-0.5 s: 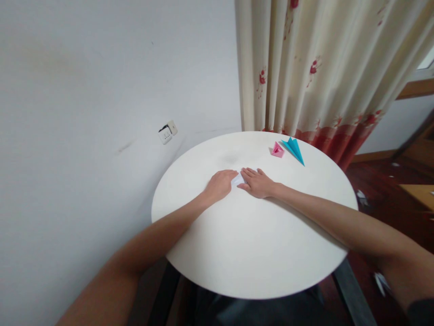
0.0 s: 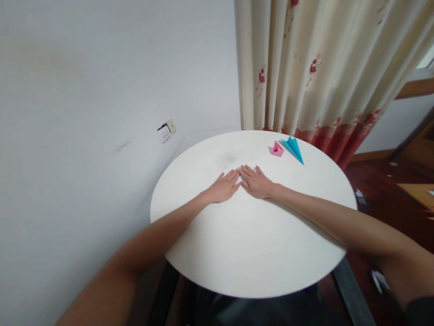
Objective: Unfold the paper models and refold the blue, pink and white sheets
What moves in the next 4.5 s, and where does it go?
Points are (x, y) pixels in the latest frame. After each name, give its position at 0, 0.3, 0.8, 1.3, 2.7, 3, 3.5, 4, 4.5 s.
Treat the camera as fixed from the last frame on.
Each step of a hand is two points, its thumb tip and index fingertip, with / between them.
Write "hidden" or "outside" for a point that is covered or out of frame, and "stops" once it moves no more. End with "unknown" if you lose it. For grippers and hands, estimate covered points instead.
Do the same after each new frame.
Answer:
white folded paper: (239, 179) (239, 179) (238, 177) (239, 180) (235, 168) (239, 171) (233, 170) (235, 172) (238, 175)
left hand: (240, 185)/(240, 173) (240, 186)/(239, 174) (238, 180)/(238, 171) (240, 183)/(242, 181) (235, 167)/(236, 169) (240, 172)/(241, 176) (237, 170)/(237, 173) (240, 171)/(240, 177) (243, 174)/(243, 181)
right hand: (241, 182)/(238, 170) (241, 183)/(240, 171) (244, 180)/(241, 174) (243, 183)/(239, 176) (242, 166)/(242, 170) (240, 173)/(244, 177) (240, 170)/(238, 173) (238, 170)/(241, 173) (238, 168)/(246, 178)

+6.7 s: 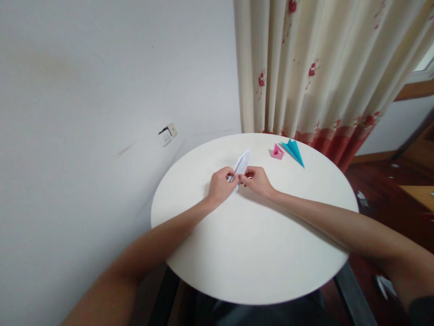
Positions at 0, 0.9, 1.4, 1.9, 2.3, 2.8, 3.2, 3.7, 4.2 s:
white folded paper: (240, 169) (238, 171) (239, 172) (239, 172) (237, 173) (240, 184) (241, 184) (243, 189) (237, 175)
left hand: (239, 176)/(238, 178) (238, 172)/(237, 174) (241, 173)/(240, 176) (241, 172)/(240, 176) (241, 173)/(240, 178) (246, 183)/(244, 187) (247, 184)/(244, 188) (248, 189)/(244, 193) (238, 170)/(239, 179)
right hand: (239, 176)/(243, 180) (240, 170)/(243, 169) (241, 172)/(240, 171) (239, 172)/(244, 175) (240, 172)/(242, 176) (243, 168)/(247, 173) (249, 160)/(248, 169) (248, 160)/(250, 165) (238, 174)/(242, 179)

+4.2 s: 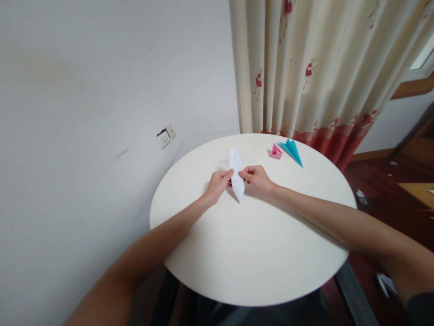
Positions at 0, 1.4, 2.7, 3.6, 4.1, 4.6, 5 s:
left hand: (237, 170)/(238, 178) (225, 163)/(224, 168) (240, 177)/(239, 171) (236, 170)/(233, 173) (233, 169)/(233, 168) (238, 172)/(238, 167) (237, 170)/(238, 173)
right hand: (236, 174)/(241, 179) (235, 182)/(238, 186) (242, 169)/(245, 162) (238, 170)/(243, 166) (239, 171)/(237, 169) (239, 169)/(236, 169) (238, 169)/(240, 173)

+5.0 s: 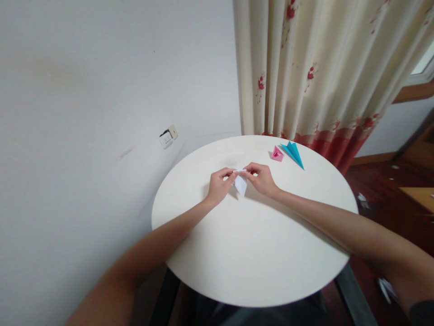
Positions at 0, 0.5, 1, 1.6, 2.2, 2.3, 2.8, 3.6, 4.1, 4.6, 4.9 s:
white folded paper: (240, 180) (243, 181) (237, 166) (238, 166) (238, 171) (238, 172) (239, 168) (238, 169) (238, 174) stops
left hand: (239, 172)/(240, 175) (240, 176)/(242, 174) (237, 172)/(236, 177) (237, 175)/(231, 168) (234, 172)/(236, 174) (237, 173)/(235, 173) (240, 174)/(238, 169) (240, 173)/(237, 179) (239, 174)/(237, 182) (239, 174)/(236, 180) (238, 173)/(237, 178)
right hand: (240, 171)/(242, 175) (243, 172)/(243, 174) (242, 173)/(242, 176) (241, 172)/(246, 167) (243, 172)/(241, 173) (241, 173)/(243, 171) (241, 173)/(244, 163) (241, 173)/(243, 177) stops

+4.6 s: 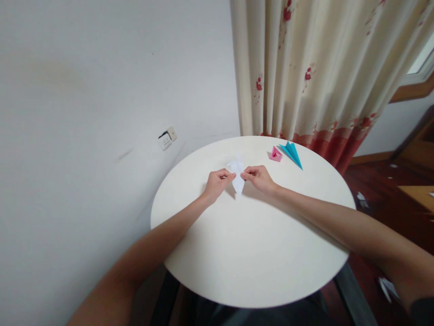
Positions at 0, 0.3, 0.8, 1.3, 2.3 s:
white folded paper: (238, 176) (238, 175) (239, 174) (243, 185) (260, 160)
left hand: (237, 174)/(234, 180) (236, 173)/(236, 178) (239, 176)/(238, 178) (242, 183)/(237, 186) (225, 165)/(230, 170)
right hand: (240, 175)/(243, 179) (240, 173)/(244, 178) (242, 174)/(246, 176) (244, 182)/(248, 181) (266, 153)/(265, 154)

